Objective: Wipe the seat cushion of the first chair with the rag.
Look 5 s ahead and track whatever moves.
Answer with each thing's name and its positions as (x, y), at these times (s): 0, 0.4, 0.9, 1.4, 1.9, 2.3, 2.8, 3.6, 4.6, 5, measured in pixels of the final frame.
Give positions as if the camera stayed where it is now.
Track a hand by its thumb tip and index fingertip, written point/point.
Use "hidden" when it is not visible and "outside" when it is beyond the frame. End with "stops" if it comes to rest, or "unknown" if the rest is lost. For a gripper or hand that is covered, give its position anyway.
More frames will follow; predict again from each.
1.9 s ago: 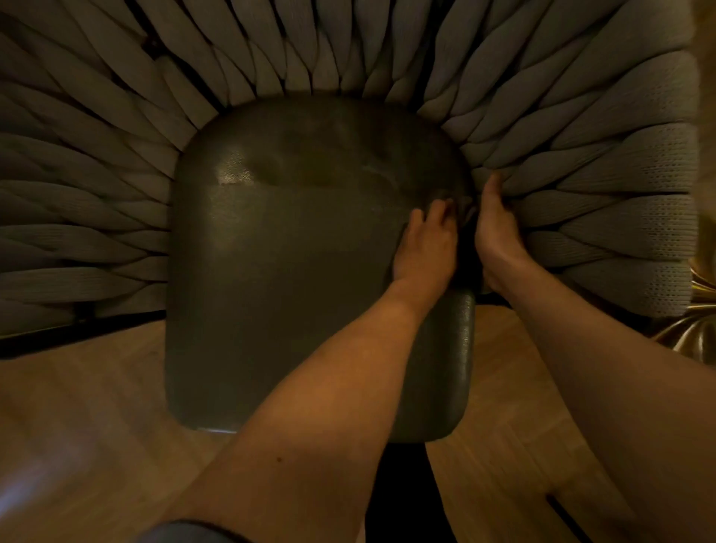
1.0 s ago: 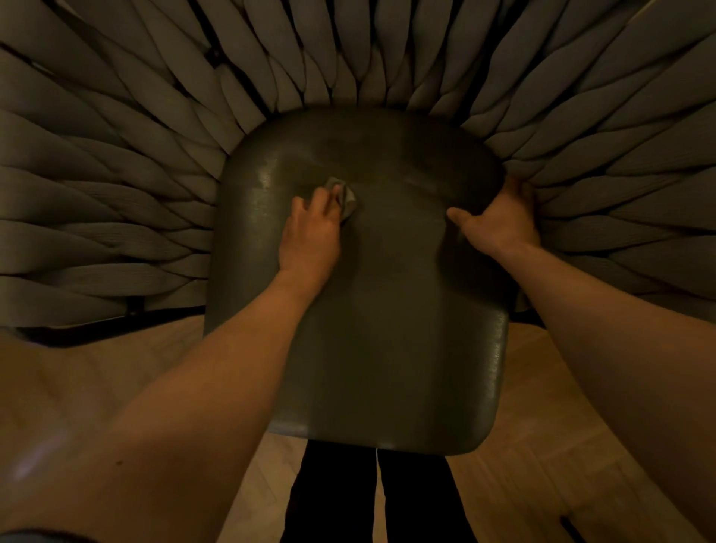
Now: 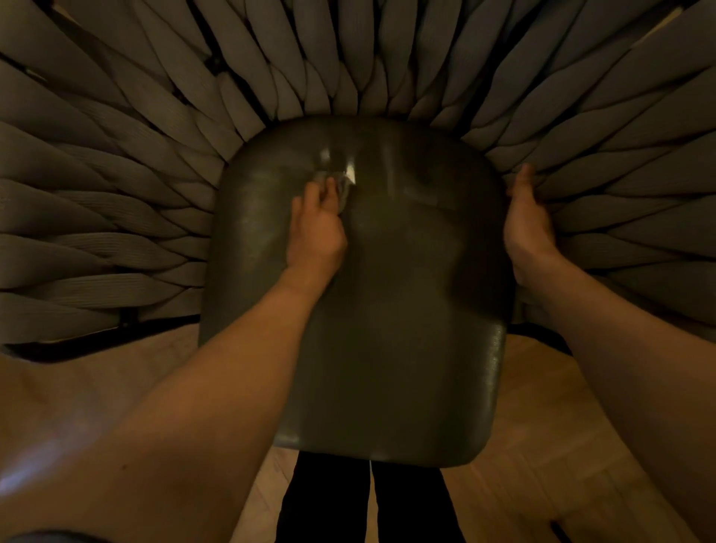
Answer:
small grey rag: (336, 187) (484, 209) (463, 199) (310, 180) (241, 169) (333, 166) (485, 180) (336, 151) (319, 122) (446, 138)
left hand: (330, 213)/(327, 180) (478, 232)/(482, 196) (450, 225)/(458, 196) (294, 200)/(300, 183) (235, 203)/(234, 184) (320, 192)/(320, 154) (480, 206)/(486, 176) (319, 170)/(321, 156) (311, 140)/(314, 116) (430, 162)/(451, 136)
right hand: (535, 150)/(502, 190) (536, 152)/(494, 195) (483, 188)/(507, 178) (432, 196)/(494, 169) (438, 183)/(493, 168) (522, 135)/(498, 176) (531, 146)/(504, 172) (413, 181)/(457, 137) (451, 138)/(464, 146) (446, 217)/(474, 194)

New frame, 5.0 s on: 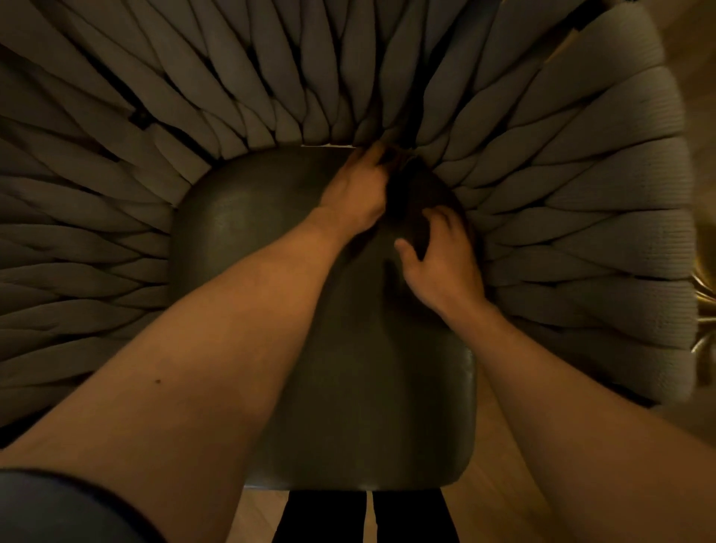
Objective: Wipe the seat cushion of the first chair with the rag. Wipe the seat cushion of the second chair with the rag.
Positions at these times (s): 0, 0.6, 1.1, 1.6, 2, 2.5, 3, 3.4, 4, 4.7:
small grey rag: (393, 158) (468, 273) (460, 399) (462, 515) outside outside outside outside hidden hidden
left hand: (380, 183)/(398, 155) (442, 284)/(473, 272) (438, 401)/(479, 393) (470, 506)/(488, 513) outside outside outside outside unknown
right hand: (400, 239)/(428, 211) (426, 390)/(448, 353) (452, 442)/(462, 440) (463, 531)/(463, 510) outside outside outside unknown

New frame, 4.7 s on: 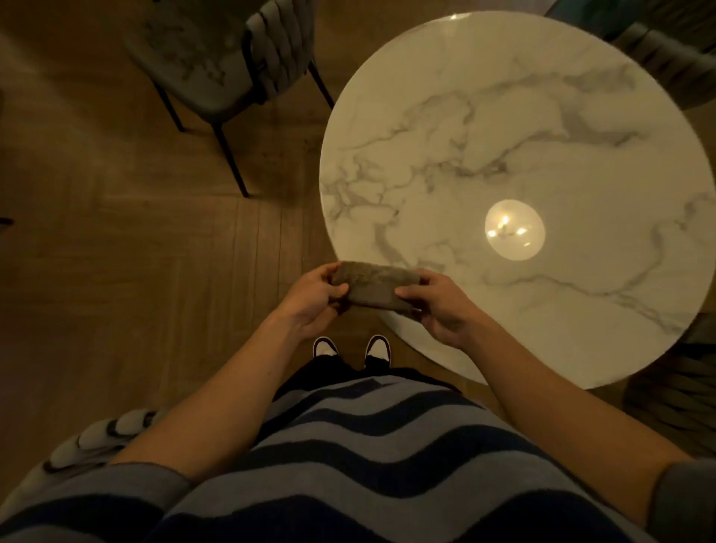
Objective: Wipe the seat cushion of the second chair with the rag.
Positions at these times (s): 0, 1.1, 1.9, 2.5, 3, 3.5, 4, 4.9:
small grey rag: (376, 286) (168, 152) outside outside (95, 21) (121, 44) (121, 43) (215, 112)
left hand: (349, 290)/(354, 265) (167, 140)/(170, 144) outside outside (93, 11)/(99, 15) (118, 38)/(124, 33) (119, 39)/(125, 34) (204, 118)/(212, 116)
right hand: (393, 293)/(392, 280) (185, 129)/(188, 126) outside outside (178, 88)/(175, 83) (216, 81)/(222, 102) (221, 94)/(227, 106) (225, 100)/(220, 104)

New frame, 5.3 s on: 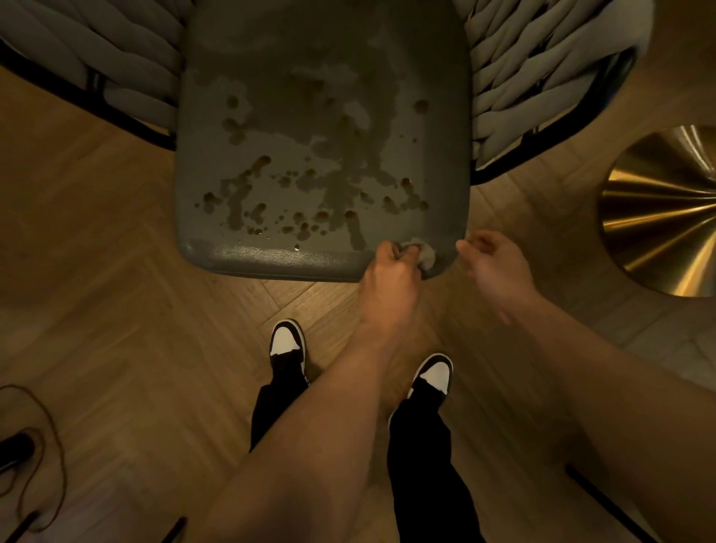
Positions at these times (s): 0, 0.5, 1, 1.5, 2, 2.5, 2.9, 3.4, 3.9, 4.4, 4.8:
small grey rag: (417, 255) (286, 247) (143, 233) (200, 229) (338, 230) (460, 239) (448, 241) (315, 229) (207, 217) (192, 208) (298, 216)
left hand: (412, 267)/(415, 250) (275, 259)/(276, 243) (143, 249)/(140, 231) (201, 248)/(203, 227) (338, 252)/(338, 229) (467, 281)/(466, 270) (432, 272)/(438, 248) (303, 263)/(308, 222) (192, 247)/(191, 212) (193, 233)/(195, 206) (297, 239)/(299, 205)
right hand: (453, 236)/(464, 232) (429, 236)/(462, 215) (432, 237)/(466, 215) (452, 197)/(463, 213) (483, 193)/(463, 213) (487, 189)/(455, 226) (464, 207)/(459, 225) (443, 221)/(464, 212) (441, 213)/(464, 209) (454, 180)/(461, 208) (476, 172)/(459, 203)

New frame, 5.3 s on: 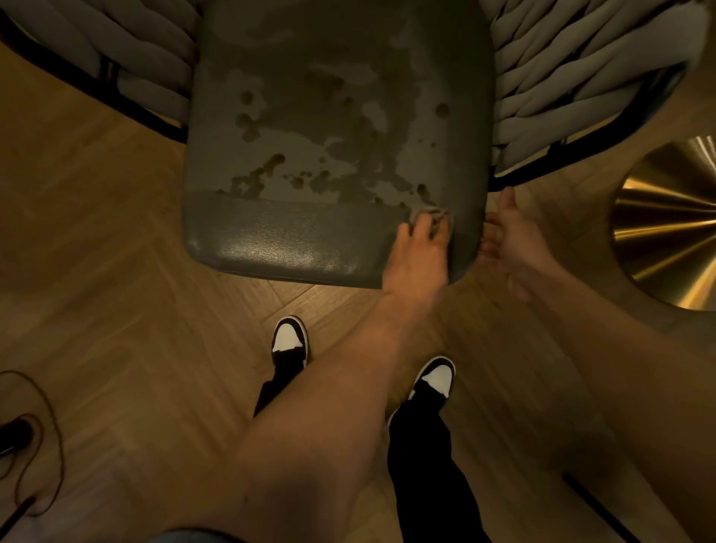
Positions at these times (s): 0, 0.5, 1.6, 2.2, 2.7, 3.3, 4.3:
small grey rag: (433, 221) (459, 222) (182, 190) (245, 188) (384, 191) (470, 196) (248, 172)
left hand: (439, 249)/(443, 211) (456, 250)/(465, 220) (177, 226)/(173, 185) (250, 216)/(248, 182) (389, 223)/(391, 185) (477, 234)/(477, 205) (241, 208)/(244, 162)
right hand: (500, 190)/(464, 216) (482, 202)/(474, 224) (440, 211)/(477, 201) (477, 177)/(468, 207) (507, 160)/(474, 205) (512, 161)/(474, 206) (428, 199)/(480, 181)

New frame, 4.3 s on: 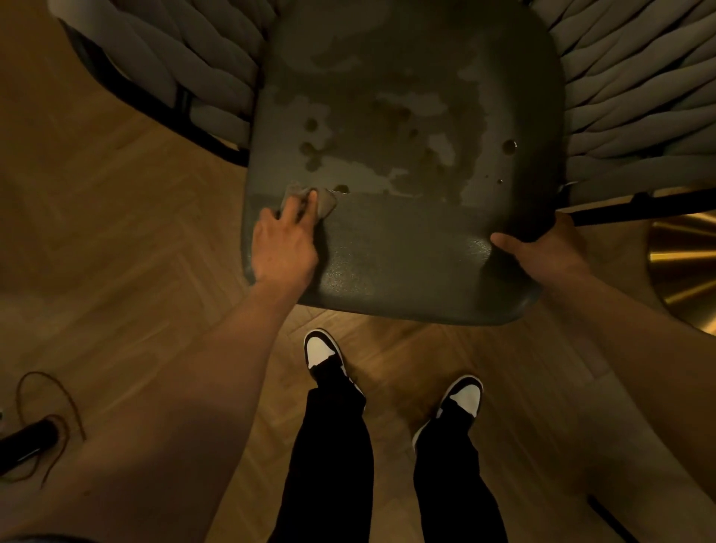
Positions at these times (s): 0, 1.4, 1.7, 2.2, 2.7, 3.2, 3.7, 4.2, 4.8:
small grey rag: (311, 202) (415, 189) (481, 193) (544, 205) (405, 179) (289, 163) (254, 143) (360, 156) (542, 176)
left hand: (302, 237)/(308, 191) (426, 226)/(420, 183) (488, 233)/(489, 188) (542, 245)/(551, 210) (390, 213)/(406, 170) (274, 200)/(280, 157) (259, 167)/(255, 135) (362, 193)/(362, 148) (546, 215)/(552, 178)
right hand: (491, 234)/(542, 215) (584, 180)/(537, 213) (608, 171)/(533, 219) (573, 200)/(540, 219) (511, 188)/(553, 180) (508, 191)/(550, 187) (516, 175)/(542, 186) (566, 142)/(542, 178) (606, 127)/(535, 172)

